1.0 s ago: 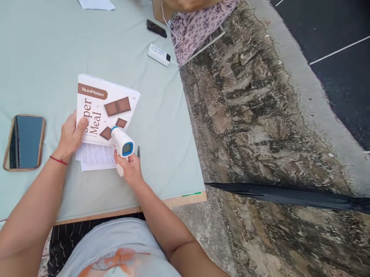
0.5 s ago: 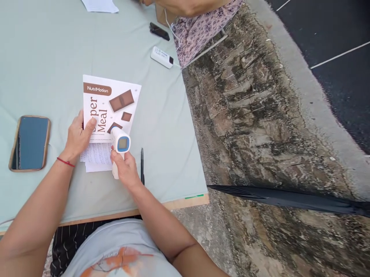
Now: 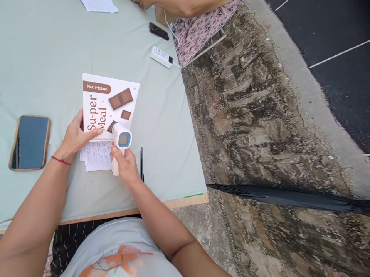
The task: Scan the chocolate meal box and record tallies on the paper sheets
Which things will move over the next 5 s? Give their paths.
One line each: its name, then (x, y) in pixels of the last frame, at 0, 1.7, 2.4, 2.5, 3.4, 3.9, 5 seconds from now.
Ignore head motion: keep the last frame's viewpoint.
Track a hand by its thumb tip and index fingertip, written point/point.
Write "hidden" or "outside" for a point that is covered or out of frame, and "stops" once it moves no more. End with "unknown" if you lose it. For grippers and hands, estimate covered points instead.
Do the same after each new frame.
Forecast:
white and blue handheld scanner: (120, 144) (165, 150) stops
black pen: (142, 165) (148, 167) (145, 174) stops
right hand: (111, 146)/(109, 145) (145, 159)/(146, 151) (127, 167)/(126, 168) stops

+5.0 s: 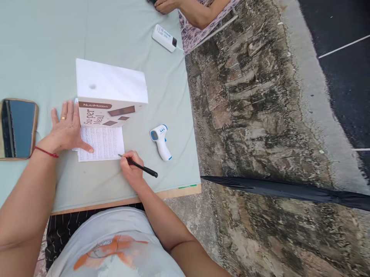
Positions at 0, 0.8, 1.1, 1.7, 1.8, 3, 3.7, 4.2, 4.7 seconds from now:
white Super Meal chocolate box: (110, 94) (110, 94) (110, 94) (104, 92) (106, 95) (106, 93) (102, 90) (99, 88) (101, 86)
white and blue handheld scanner: (161, 142) (159, 139) (159, 138) (128, 139) (120, 137) (115, 136) (159, 133) (154, 138) (156, 141)
black pen: (139, 165) (133, 149) (133, 149) (133, 149) (133, 149) (133, 149) (133, 149) (133, 149) (137, 148)
right hand: (123, 158)/(123, 160) (152, 144)/(158, 134) (155, 143)/(161, 138) (122, 148)/(119, 145) (114, 141)/(112, 142) (109, 139)/(110, 140) (145, 144)/(142, 136) (147, 143)/(154, 138) (137, 151)/(132, 141)

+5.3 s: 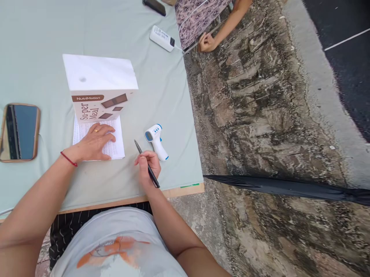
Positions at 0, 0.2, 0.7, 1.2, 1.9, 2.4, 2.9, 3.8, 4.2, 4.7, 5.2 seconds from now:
white and blue handheld scanner: (156, 141) (156, 141) (156, 141) (156, 141) (156, 141) (156, 141) (156, 141) (156, 141) (156, 141) (153, 139) (145, 125)
black pen: (147, 165) (143, 165) (147, 161) (139, 164) (137, 164) (138, 164) (139, 164) (139, 164) (132, 151) (128, 163) (128, 163)
left hand: (108, 157)/(112, 143) (109, 156)/(112, 143) (109, 155)/(113, 143) (110, 155)/(113, 143) (110, 156)/(113, 143) (110, 156)/(113, 143) (110, 156)/(113, 143) (110, 155)/(113, 143) (108, 155)/(112, 143) (82, 113)/(68, 119) (89, 115)/(70, 96)
right hand: (138, 159)/(138, 154) (137, 157)/(130, 152) (125, 157)/(125, 157) (120, 158)/(119, 161) (119, 158)/(119, 161) (120, 158)/(120, 161) (121, 157)/(121, 160) (123, 157)/(123, 159) (142, 142)/(132, 134) (147, 145)/(157, 136) (140, 134)/(138, 134)

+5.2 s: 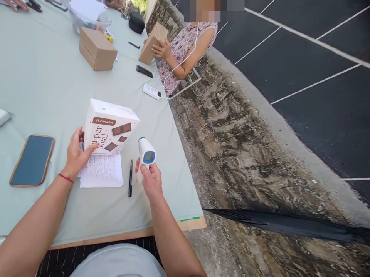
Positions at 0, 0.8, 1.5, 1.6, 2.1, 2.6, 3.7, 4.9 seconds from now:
white and blue handheld scanner: (145, 156) (123, 142) (124, 144) (130, 148) (141, 157) (149, 168) (153, 172) (153, 172)
black pen: (131, 178) (131, 178) (131, 178) (131, 178) (131, 178) (131, 178) (145, 186) (137, 194)
left hand: (97, 144)/(82, 127) (98, 143)/(93, 136) (101, 146)/(94, 134) (101, 146)/(94, 134) (99, 145)/(90, 130) (99, 147)/(89, 127) (109, 183)/(116, 163) (111, 182)/(117, 164)
right hand: (140, 164)/(138, 163) (118, 143)/(115, 147) (115, 148)/(116, 148) (120, 153)/(120, 152) (131, 163)/(131, 156) (142, 171)/(152, 164) (135, 179)/(135, 175) (119, 187)/(119, 189)

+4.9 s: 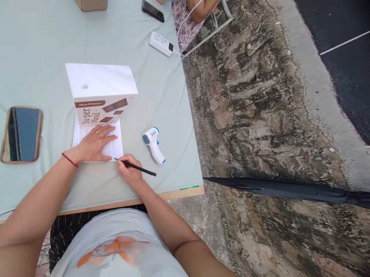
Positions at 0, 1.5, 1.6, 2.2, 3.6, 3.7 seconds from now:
black pen: (136, 167) (138, 167) (139, 167) (139, 167) (129, 155) (129, 155)
right hand: (118, 161)/(119, 163) (120, 161)/(121, 163) (120, 161)/(121, 163) (121, 161)/(123, 163) (145, 145)/(150, 142) (143, 145)/(148, 143)

